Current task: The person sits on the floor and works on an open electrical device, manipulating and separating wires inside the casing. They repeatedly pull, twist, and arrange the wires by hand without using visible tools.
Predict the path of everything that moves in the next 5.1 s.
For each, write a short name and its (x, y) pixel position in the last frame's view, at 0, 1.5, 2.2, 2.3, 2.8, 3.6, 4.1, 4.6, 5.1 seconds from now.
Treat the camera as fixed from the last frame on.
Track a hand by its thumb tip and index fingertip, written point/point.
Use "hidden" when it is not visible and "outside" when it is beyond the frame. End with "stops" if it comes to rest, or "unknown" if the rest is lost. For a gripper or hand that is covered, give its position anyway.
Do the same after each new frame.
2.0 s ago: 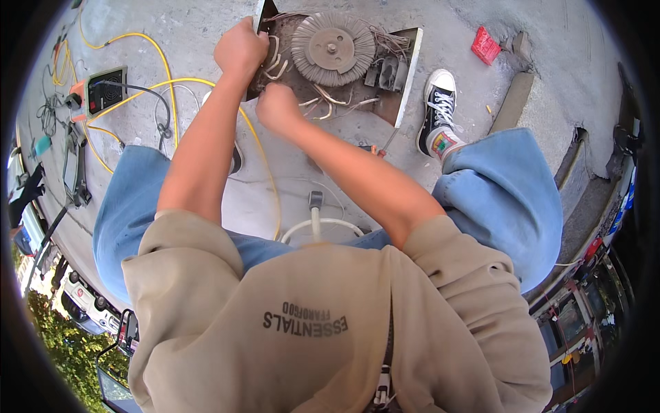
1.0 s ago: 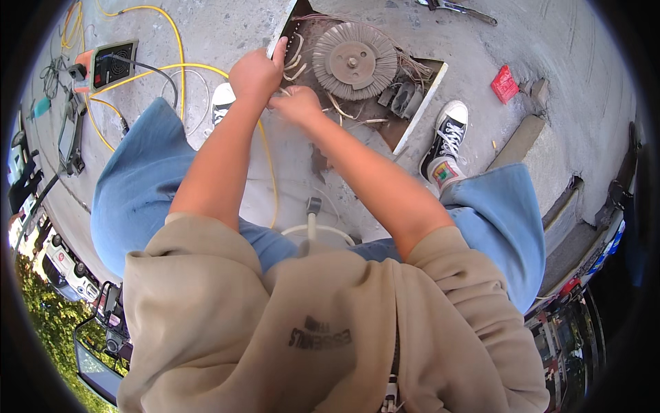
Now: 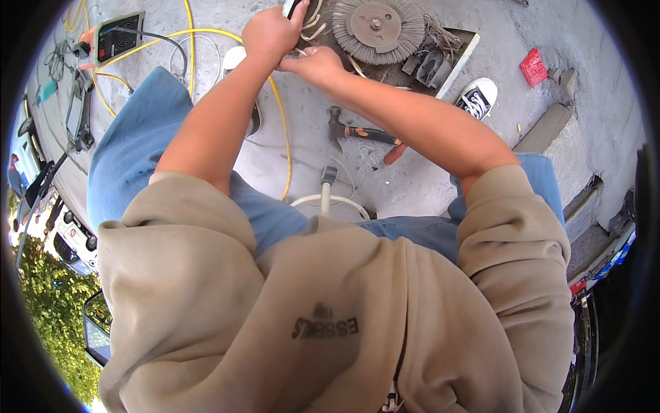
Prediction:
left hand: (309, 5)/(280, 22) outside/(274, 17) outside/(276, 16) outside/(277, 17) outside/(278, 17) outside/(274, 19) outside/(258, 16) outside/(273, 18) outside/(283, 19)
right hand: (276, 67)/(303, 58) (290, 56)/(290, 59) (294, 52)/(298, 41) (299, 41)/(300, 32) (284, 57)/(305, 43) (275, 46)/(297, 40) (281, 43)/(305, 54) (294, 26)/(297, 26) (293, 49)/(304, 37)

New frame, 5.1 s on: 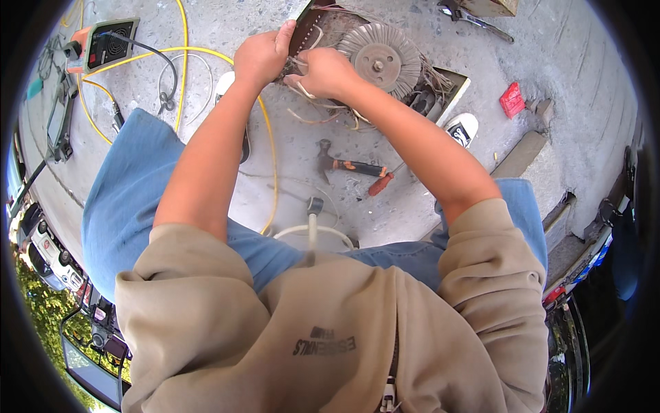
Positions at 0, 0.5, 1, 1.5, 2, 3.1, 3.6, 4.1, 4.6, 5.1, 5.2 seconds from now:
right hand: (294, 81)/(303, 69) (280, 82)/(302, 83) (282, 80)/(300, 82) (297, 47)/(307, 48) (298, 57)/(307, 56) (294, 42)/(300, 45) (326, 36)/(316, 20) (307, 64)/(309, 61) (296, 57)/(304, 55) (295, 47)/(304, 50) (298, 47)/(302, 49)

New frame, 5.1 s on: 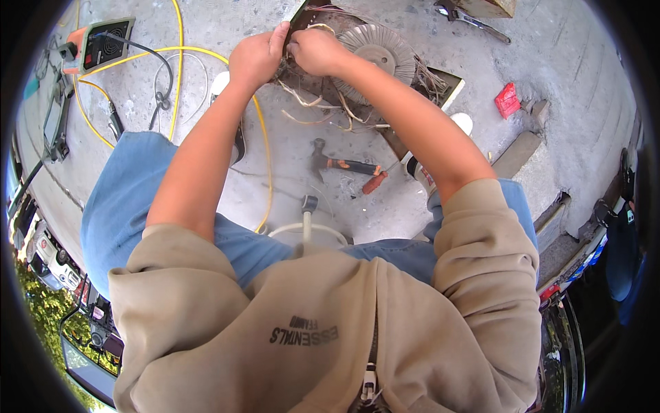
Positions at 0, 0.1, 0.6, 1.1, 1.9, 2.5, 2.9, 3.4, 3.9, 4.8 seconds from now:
right hand: (288, 48)/(297, 51) (291, 48)/(296, 50) (289, 51)/(296, 52) (290, 50)/(293, 51) (298, 62)/(301, 63) (294, 45)/(303, 45) (309, 53)/(309, 54) (299, 60)/(302, 60) (303, 67)/(304, 67) (300, 77)/(304, 77)

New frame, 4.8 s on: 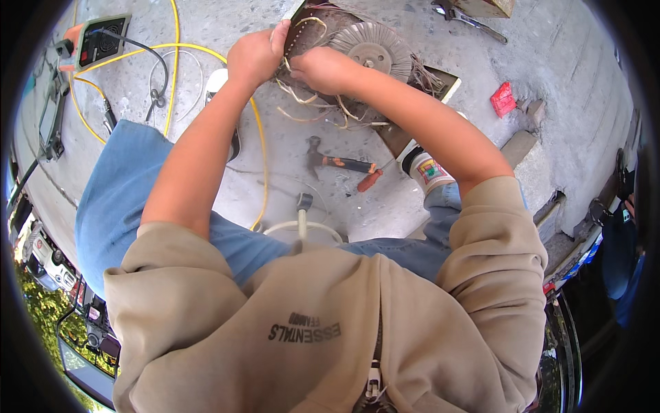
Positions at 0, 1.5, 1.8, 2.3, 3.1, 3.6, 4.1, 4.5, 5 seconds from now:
bunch of cream-colored wires: (304, 70) (305, 67) (327, 72) (313, 76) (309, 85) (306, 83) (306, 87) (309, 91) (311, 89)
right hand: (298, 76)/(302, 75) (286, 41)/(288, 52) (330, 22)/(334, 33) (290, 81)/(296, 74) (284, 71)/(279, 78) (285, 71)/(290, 71) (278, 82)/(282, 84) (275, 89)/(280, 92) (279, 82)/(284, 80)

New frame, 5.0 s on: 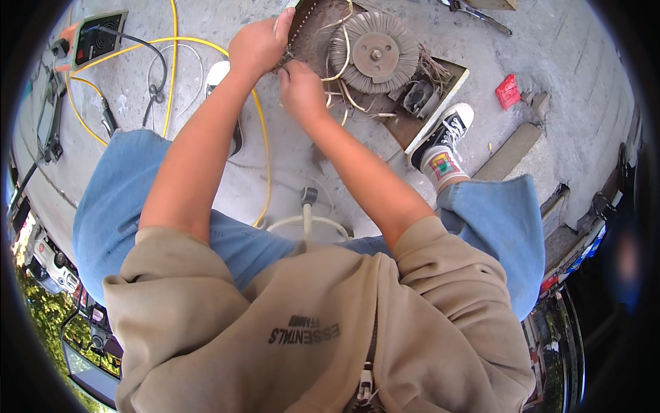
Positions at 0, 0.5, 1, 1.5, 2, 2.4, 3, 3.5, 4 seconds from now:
open metal device casing with toroidal transformer: (370, 66) (370, 67) (368, 67) (368, 67) (370, 65) (370, 65) (368, 65) (367, 66) (356, 65)
left hand: (289, 13)/(277, 39) (293, 12)/(279, 37) (289, 14)/(277, 38) (291, 15)/(278, 37) (291, 14)/(279, 35) (290, 13)/(277, 36) (289, 13)/(275, 37) (291, 14)/(276, 37) (280, 15)/(264, 34)
right hand: (281, 73)/(286, 72) (278, 79)/(283, 81) (276, 79)/(281, 82) (282, 74)/(286, 79) (285, 68)/(290, 72) (284, 65)/(287, 71) (258, 88)/(280, 86) (269, 85)/(279, 80) (309, 91)/(323, 101)

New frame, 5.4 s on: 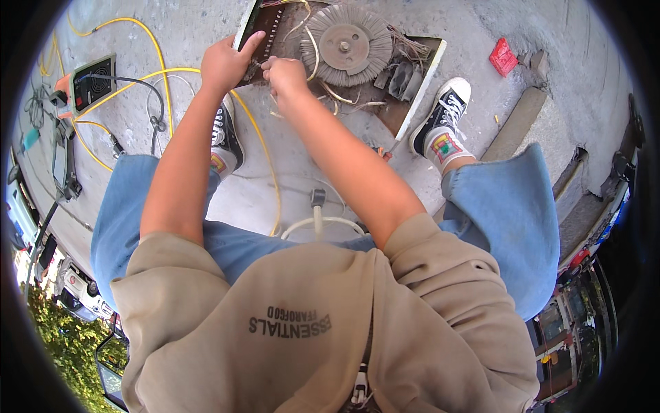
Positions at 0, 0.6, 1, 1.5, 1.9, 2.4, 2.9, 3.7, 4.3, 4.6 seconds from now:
right hand: (270, 57)/(260, 67) (268, 73)/(263, 84) (261, 59)/(260, 73) (263, 50)/(265, 65) (262, 70)/(257, 91) (261, 46)/(256, 60) (261, 46)/(256, 61) (265, 60)/(259, 77) (260, 54)/(260, 60) (263, 74)/(260, 83)

